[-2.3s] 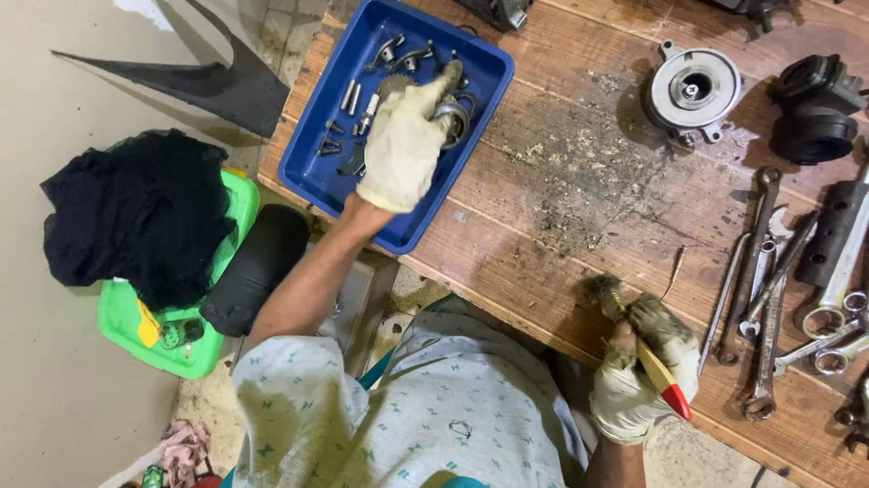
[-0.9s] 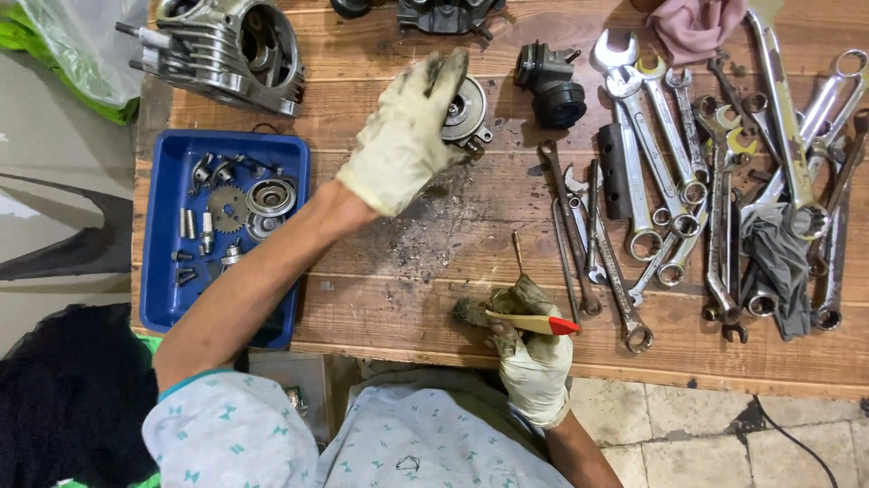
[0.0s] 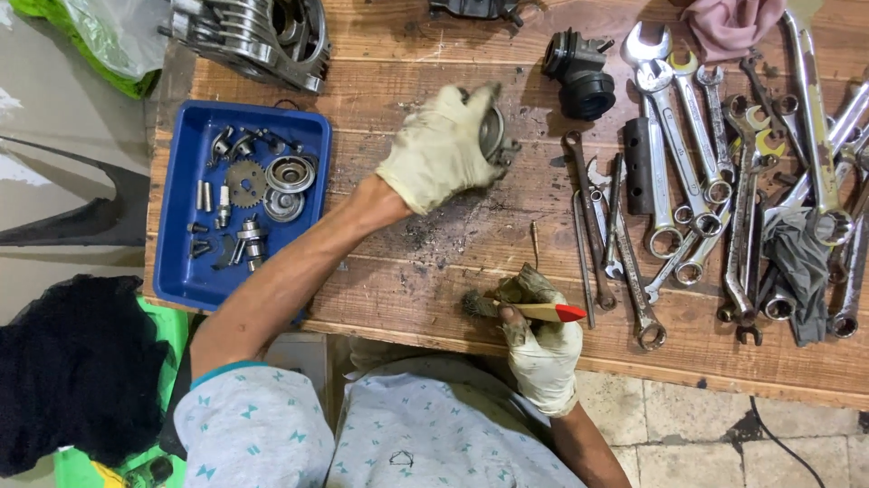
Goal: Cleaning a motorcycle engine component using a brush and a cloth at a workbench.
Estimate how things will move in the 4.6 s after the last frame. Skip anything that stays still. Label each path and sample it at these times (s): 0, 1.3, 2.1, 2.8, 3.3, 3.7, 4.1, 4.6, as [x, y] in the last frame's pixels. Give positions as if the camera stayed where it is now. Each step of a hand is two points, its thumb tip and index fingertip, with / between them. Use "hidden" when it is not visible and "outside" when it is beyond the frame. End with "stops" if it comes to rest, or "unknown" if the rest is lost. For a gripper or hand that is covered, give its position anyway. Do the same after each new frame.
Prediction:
round silver engine cover: [489, 133] [484, 280] [466, 275] [458, 279] [461, 275] [470, 278] stops
wooden brush with red tip: [524, 310] [545, 301] [505, 336] [520, 331] [547, 357] [535, 358] [545, 362] [573, 351]
left hand: [504, 172]/[492, 88] [479, 307]/[441, 199] [467, 288]/[454, 209] [474, 298]/[451, 231] [485, 298]/[465, 242] [488, 294]/[470, 246] [488, 311]/[470, 250] [492, 296]/[467, 243]
right hand: [508, 307]/[524, 280] [513, 301]/[518, 298] [473, 314]/[500, 290] [523, 298]/[513, 284] [521, 325]/[526, 325] [504, 330]/[506, 332] [508, 325]/[515, 326] [542, 313]/[553, 312]

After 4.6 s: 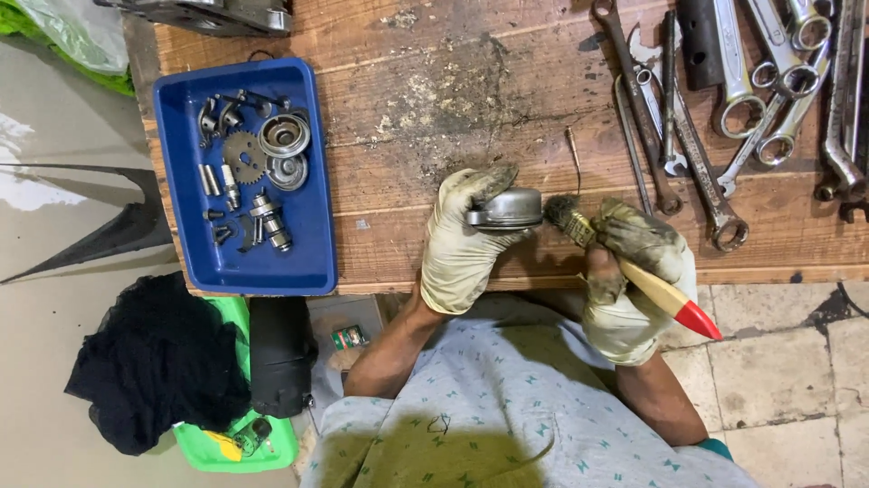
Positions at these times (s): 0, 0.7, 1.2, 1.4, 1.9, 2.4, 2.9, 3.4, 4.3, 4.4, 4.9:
round silver engine cover: [506, 210] [490, 205] [504, 208] [500, 205] [492, 205] [494, 211] [499, 206] [491, 216] [497, 225] stops
wooden brush with red tip: [634, 271] [556, 164] [508, 128] stops
thin metal pick with brass handle: [576, 160] [576, 160] [576, 160] [566, 155] [573, 166] [583, 181] [598, 179] [578, 210] [580, 236] [580, 238] [573, 260]
left hand: [531, 228]/[491, 174] [516, 216]/[473, 170] [532, 217]/[481, 174] [524, 204]/[476, 175] [513, 209]/[477, 169] [508, 212]/[488, 172] [508, 209]/[492, 172] [501, 213]/[491, 178] [519, 202]/[503, 170] [525, 206]/[502, 174] [522, 211]/[500, 181]
right hand: [592, 237]/[605, 232] [543, 117]/[526, 132] [589, 177]/[612, 160] [580, 173]/[588, 165] [588, 189]/[578, 169] [542, 189]/[566, 162] [548, 178]/[567, 165] [545, 187]/[554, 181] [525, 186]/[529, 195] [522, 189]/[525, 198] [517, 195]/[521, 208]

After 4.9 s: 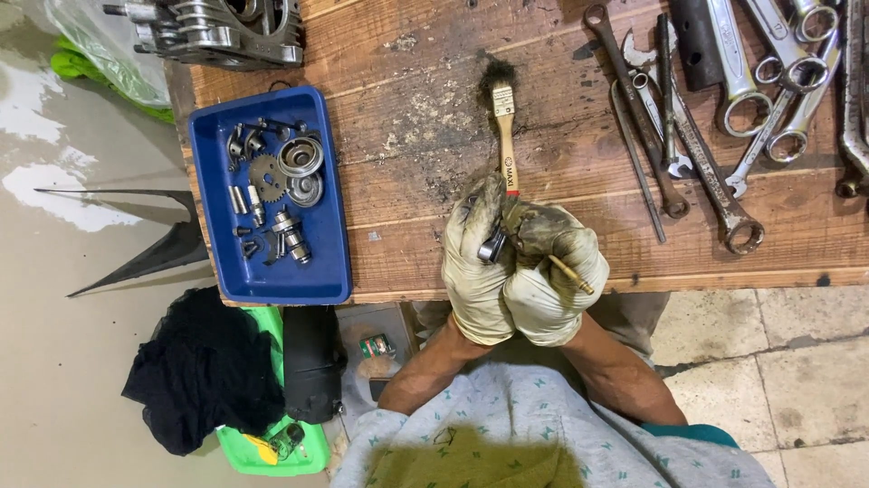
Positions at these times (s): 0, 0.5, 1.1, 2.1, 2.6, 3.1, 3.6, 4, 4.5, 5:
round silver engine cover: [494, 239] [491, 237] [490, 234] [494, 220] [492, 224] [492, 222] [496, 229] stops
thin metal pick with brass handle: [558, 264] [561, 219] [564, 226] [584, 229] [584, 217] [566, 247] [569, 247] [564, 256] [566, 224] [562, 250]
left hand: [520, 217]/[494, 189] [506, 220]/[488, 194] [502, 216]/[491, 188] [509, 231]/[483, 183] [524, 261]/[492, 170] [523, 252]/[498, 174] [531, 249]/[489, 173] [534, 248]/[492, 175] [524, 234]/[490, 177] [532, 245]/[497, 172]
right hand: [512, 202]/[516, 215] [506, 203]/[518, 219] [520, 202]/[528, 202] [532, 206]/[551, 201] [525, 211]/[542, 200] [532, 223]/[523, 224] [516, 216]/[523, 218] [512, 221]/[510, 218] [521, 205]/[530, 206] [520, 220]/[514, 228]

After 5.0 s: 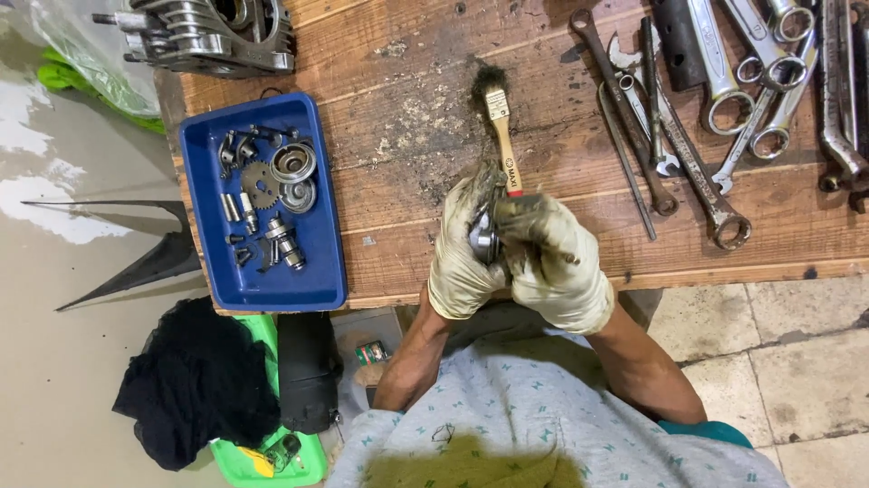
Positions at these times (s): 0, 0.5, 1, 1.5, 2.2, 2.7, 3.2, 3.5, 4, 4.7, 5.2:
round silver engine cover: [485, 230] [480, 229] [488, 225] [484, 228] [487, 216] [486, 214] [485, 211] [486, 210] [487, 210] [484, 213] [485, 218]
thin metal pick with brass handle: [551, 248] [537, 264] [577, 209] [566, 242] [560, 250] [555, 249] [556, 238] [557, 235] [558, 236] [555, 231] [563, 225]
left hand: [522, 245]/[486, 174] [524, 254]/[485, 169] [514, 256]/[483, 176] [509, 258]/[488, 164] [510, 249]/[493, 166] [519, 253]/[480, 158] [503, 249]/[477, 166] [504, 258]/[471, 163] [506, 251]/[474, 159] [508, 260]/[476, 159] [500, 259]/[477, 174]
right hand: [509, 220]/[503, 228] [506, 232]/[494, 257] [528, 202]/[527, 198] [501, 211]/[504, 232] [540, 234]/[516, 226] [498, 269]/[490, 239] [522, 223]/[522, 217] [509, 220]/[510, 216] [510, 217]/[511, 217] [491, 217]/[501, 220] [514, 199]/[524, 204]

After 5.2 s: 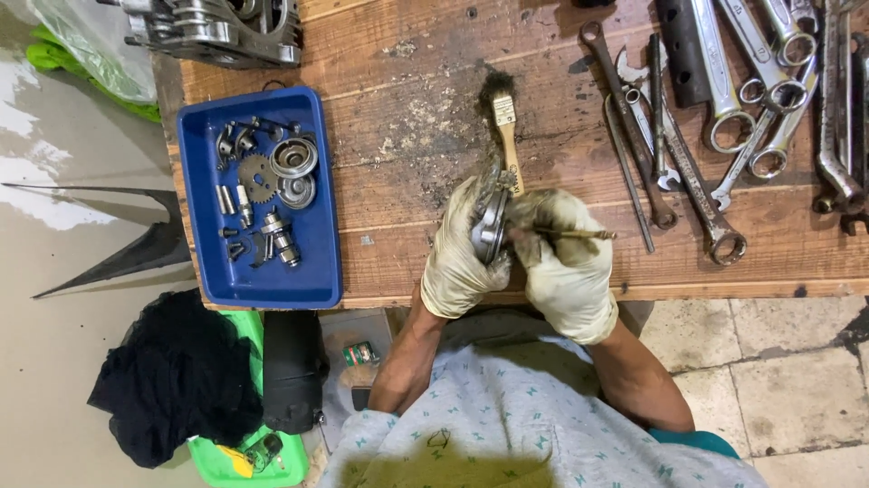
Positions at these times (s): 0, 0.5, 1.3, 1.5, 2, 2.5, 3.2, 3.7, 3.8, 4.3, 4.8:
thin metal pick with brass handle: [569, 233] [562, 244] [568, 219] [574, 229] [600, 207] [610, 191] [593, 225] [579, 236] [579, 237] [559, 235] [564, 237]
left hand: [501, 264]/[482, 178] [500, 264]/[482, 176] [503, 257]/[484, 176] [498, 255]/[481, 181] [510, 259]/[484, 176] [509, 247]/[474, 158] [489, 234]/[469, 169] [479, 224]/[463, 170] [477, 221]/[463, 169] [470, 210]/[463, 168] [474, 199]/[472, 167]
right hand: [521, 205]/[531, 210] [511, 217]/[516, 221] [524, 199]/[527, 203] [506, 211]/[506, 225] [531, 192]/[532, 196] [546, 176]/[563, 175] [537, 205]/[550, 200] [517, 221]/[533, 221] [516, 222]/[532, 222] [502, 226]/[511, 226] [515, 227]/[519, 232]

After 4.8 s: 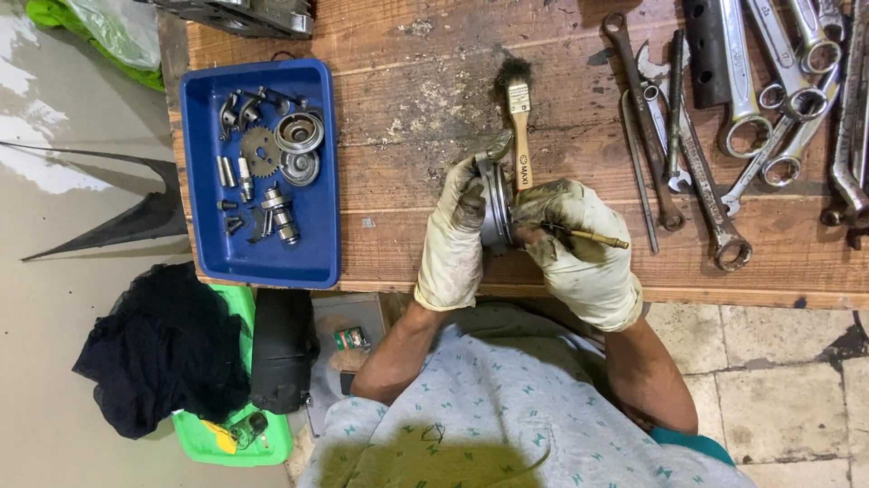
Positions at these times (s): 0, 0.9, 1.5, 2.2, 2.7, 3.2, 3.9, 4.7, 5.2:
round silver engine cover: [494, 205] [504, 209] [510, 218] [505, 231] [505, 234] [500, 240] [498, 237] [500, 228] [505, 214]
thin metal pick with brass handle: [574, 233] [567, 262] [575, 253] [580, 242] [576, 225] [577, 214] [576, 247] [560, 275] [600, 253]
left hand: [484, 189]/[483, 156] [497, 192]/[512, 164] [499, 202]/[516, 174] [500, 211]/[521, 184] [497, 212]/[517, 182] [490, 223]/[503, 187] [489, 218]/[504, 184] [494, 208]/[510, 178] [497, 201]/[501, 157]
right hand: [525, 219]/[528, 225] [524, 228]/[521, 221] [542, 229]/[541, 216] [552, 219]/[553, 209] [545, 222]/[541, 214] [524, 213]/[535, 203] [521, 225]/[519, 225] [521, 231]/[511, 232] [540, 222]/[545, 227]

